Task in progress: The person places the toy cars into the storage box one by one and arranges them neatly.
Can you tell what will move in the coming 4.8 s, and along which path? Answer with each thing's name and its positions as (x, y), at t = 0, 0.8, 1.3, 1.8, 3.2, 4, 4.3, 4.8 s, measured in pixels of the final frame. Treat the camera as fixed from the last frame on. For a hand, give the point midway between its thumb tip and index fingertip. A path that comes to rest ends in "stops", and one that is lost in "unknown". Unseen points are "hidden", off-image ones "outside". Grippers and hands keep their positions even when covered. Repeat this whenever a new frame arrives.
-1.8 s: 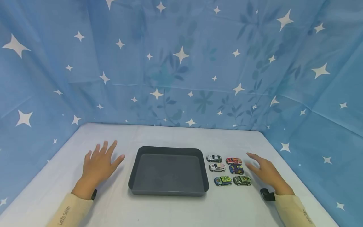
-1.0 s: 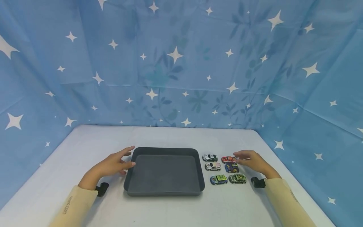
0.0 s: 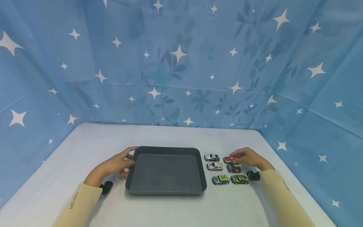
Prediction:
red and orange toy car: (231, 160) (230, 157) (226, 153) (220, 151) (206, 148) (196, 147) (191, 148) (185, 147)
right hand: (235, 161) (233, 158) (230, 154) (223, 151) (210, 149) (200, 148) (195, 148) (188, 148)

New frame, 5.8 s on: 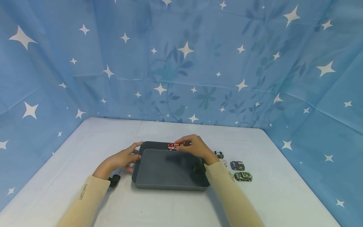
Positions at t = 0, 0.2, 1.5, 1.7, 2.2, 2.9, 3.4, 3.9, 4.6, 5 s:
red and orange toy car: (176, 146) (172, 147) (159, 152) (158, 152) (153, 154) stops
right hand: (178, 147) (175, 148) (161, 152) (159, 153) (155, 154) (155, 153) (158, 151) (162, 150) (173, 146) (180, 144)

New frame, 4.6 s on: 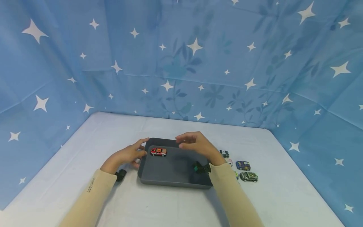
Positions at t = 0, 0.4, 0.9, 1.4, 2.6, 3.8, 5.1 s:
right hand: (180, 144) (187, 142) (195, 144) (202, 145) (223, 146) (246, 148) (249, 162)

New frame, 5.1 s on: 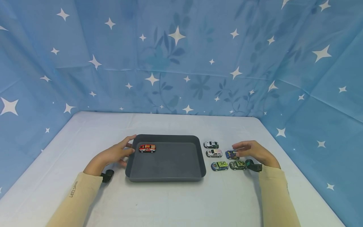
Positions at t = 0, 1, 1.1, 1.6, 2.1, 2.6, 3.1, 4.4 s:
dark blue toy car: (233, 154) (232, 154) (233, 154) (232, 151) (228, 146) (222, 143) (216, 142) (198, 147)
right hand: (238, 152) (237, 155) (237, 155) (236, 151) (232, 147) (227, 143) (221, 143) (203, 148)

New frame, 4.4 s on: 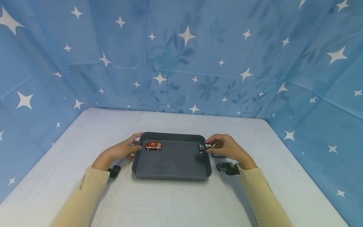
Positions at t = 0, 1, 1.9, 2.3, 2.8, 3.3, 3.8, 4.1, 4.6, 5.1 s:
dark blue toy car: (205, 148) (190, 148) (177, 150) (172, 151) (167, 152) (160, 154) (156, 154) (153, 155) stops
right hand: (209, 148) (194, 149) (180, 150) (175, 152) (170, 153) (164, 154) (159, 155) (156, 155) (154, 156) (155, 152)

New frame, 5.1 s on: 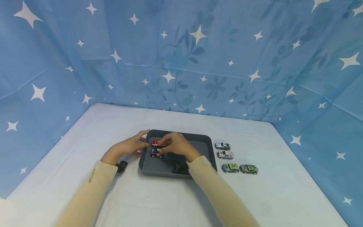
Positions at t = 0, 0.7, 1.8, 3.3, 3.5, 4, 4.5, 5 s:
right hand: (162, 150) (172, 146) (193, 144) (227, 148) (232, 150) (241, 155) (249, 158) (250, 165)

